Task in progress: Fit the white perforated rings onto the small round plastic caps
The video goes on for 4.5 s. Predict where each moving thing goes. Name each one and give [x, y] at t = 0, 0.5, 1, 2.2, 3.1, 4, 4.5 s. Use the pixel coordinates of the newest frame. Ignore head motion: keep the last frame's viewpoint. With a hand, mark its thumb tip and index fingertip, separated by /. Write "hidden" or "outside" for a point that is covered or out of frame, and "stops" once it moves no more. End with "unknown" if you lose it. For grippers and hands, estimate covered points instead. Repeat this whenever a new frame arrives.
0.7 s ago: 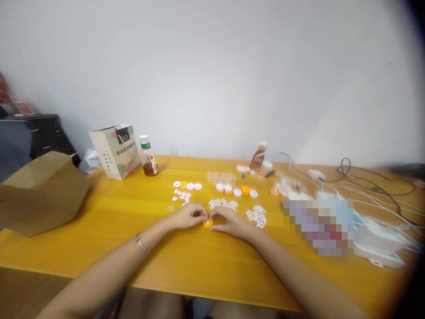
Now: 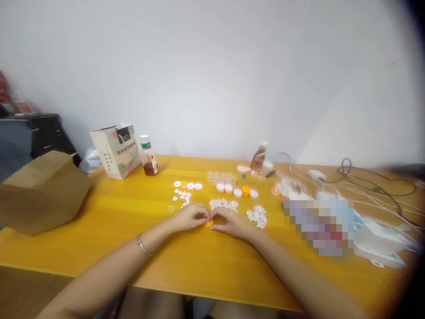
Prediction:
orange round plastic cap: [209, 224] [208, 223] [208, 224] [210, 224] [212, 211] [212, 208] [213, 208]
left hand: [209, 221]/[210, 222] [206, 220]/[210, 222] [205, 223]/[209, 224] [208, 222]/[207, 223] [208, 212]/[209, 212] [197, 208]/[196, 210] [210, 214]/[211, 215]
right hand: [211, 228]/[209, 221] [212, 227]/[208, 222] [212, 228]/[208, 224] [212, 227]/[207, 227] [211, 215]/[209, 210] [212, 212]/[212, 206] [213, 213]/[211, 206]

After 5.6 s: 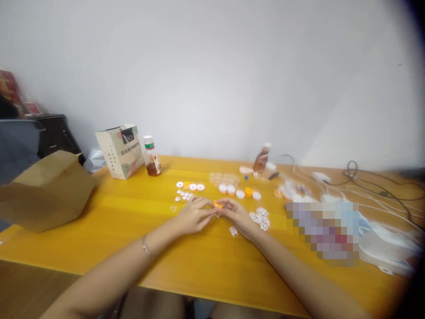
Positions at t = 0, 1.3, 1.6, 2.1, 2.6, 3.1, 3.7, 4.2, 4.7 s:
orange round plastic cap: [218, 206] [216, 208] [215, 208] [214, 212] [213, 214] [213, 215] [214, 213] [214, 212] [218, 205]
left hand: [211, 216]/[219, 213] [194, 214]/[195, 217] [201, 209]/[202, 210] [209, 211]/[211, 211] [208, 211]/[212, 214] [211, 212]/[212, 214] [207, 216]/[216, 210] [208, 216]/[214, 212] [207, 210]/[211, 199]
right hand: [219, 210]/[218, 203] [217, 211]/[216, 203] [216, 213]/[215, 203] [214, 217]/[212, 207] [214, 218]/[212, 207] [214, 219]/[215, 206] [218, 214]/[215, 209] [217, 213]/[215, 209] [221, 208]/[218, 199]

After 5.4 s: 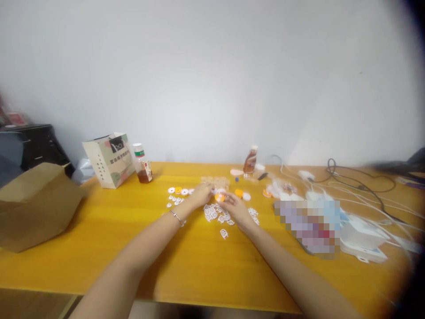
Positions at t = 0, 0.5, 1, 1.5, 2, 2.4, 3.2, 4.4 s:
orange round plastic cap: [221, 198] [216, 200] [212, 203] [211, 208] [210, 211] [208, 212] hidden hidden
white round plastic cap: [213, 191] [205, 191] [204, 201] [207, 208] [208, 212] [205, 214] [202, 232] hidden
left hand: [211, 192]/[214, 193] [203, 191]/[204, 193] [203, 203]/[205, 194] [203, 212]/[214, 204] [198, 213]/[213, 206] [201, 216]/[213, 209] [199, 240]/[208, 235] [219, 236]/[224, 235]
right hand: [219, 202]/[220, 193] [215, 204]/[217, 195] [211, 208]/[211, 199] [209, 214]/[206, 205] [209, 216]/[210, 206] [210, 216]/[212, 202] [232, 200]/[236, 203] [223, 213]/[221, 209]

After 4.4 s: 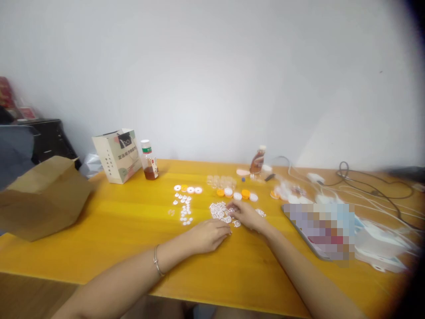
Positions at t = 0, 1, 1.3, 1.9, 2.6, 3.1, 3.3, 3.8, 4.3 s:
white perforated ring: [230, 211] [225, 206] [220, 208] stops
white perforated plastic piece: [230, 233] [216, 209] stops
left hand: [227, 235]/[232, 235] [218, 214]/[222, 211] [215, 211]/[221, 206] [215, 211]/[220, 205] [214, 211]/[220, 203] [216, 213]/[222, 204] [215, 209]/[221, 206] [214, 210]/[217, 206] [214, 208]/[216, 205]
right hand: [231, 213]/[228, 209] [223, 206]/[226, 206] [218, 211]/[217, 211] stops

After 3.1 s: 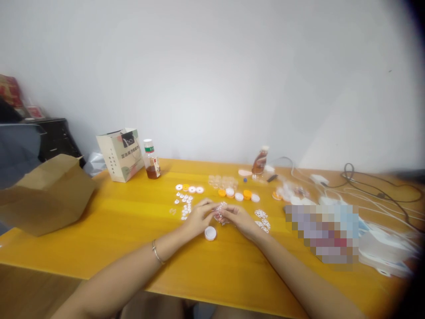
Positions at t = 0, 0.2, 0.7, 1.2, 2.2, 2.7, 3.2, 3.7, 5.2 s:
white perforated plastic piece: hidden hidden hidden hidden hidden hidden hidden [219, 218] [213, 204]
left hand: [217, 212]/[223, 204] [216, 209]/[222, 205] [215, 210]/[218, 206] [215, 208]/[218, 205] [215, 209]/[218, 206] [213, 207]/[218, 200] [215, 217]/[222, 216] [218, 221]/[223, 218] [213, 201]/[213, 201]
right hand: [220, 210]/[218, 214] [220, 211]/[217, 214] [219, 212]/[220, 216] [219, 213]/[218, 213] [219, 210]/[219, 214] [224, 206]/[227, 204] [226, 203]/[230, 200] [225, 204]/[229, 200] [224, 207]/[225, 201]

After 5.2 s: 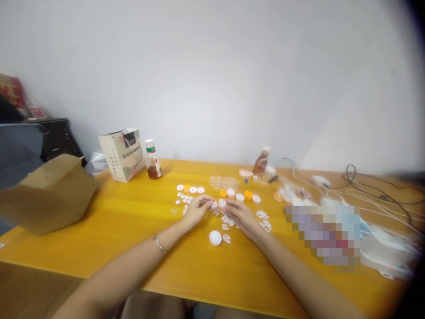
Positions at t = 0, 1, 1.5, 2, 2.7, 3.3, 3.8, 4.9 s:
white round plastic cap: [215, 237] [215, 237] [215, 237] [215, 237] [215, 237] [215, 237] [215, 237] [215, 223]
white perforated ring: [222, 204] [220, 204] [219, 208] [218, 208] [219, 208] [220, 208] [213, 201] [213, 211]
left hand: [214, 201]/[214, 201] [214, 202]/[215, 200] [216, 206]/[217, 205] [216, 206]/[218, 204] [217, 207]/[219, 203] [218, 207]/[219, 204] [212, 200]/[212, 198] [215, 212]/[216, 210]
right hand: [225, 207]/[226, 201] [222, 209]/[223, 202] [220, 213]/[219, 207] [219, 212]/[219, 207] [220, 210]/[222, 209] [221, 209]/[222, 208] [219, 213]/[223, 206] [214, 229]/[210, 226]

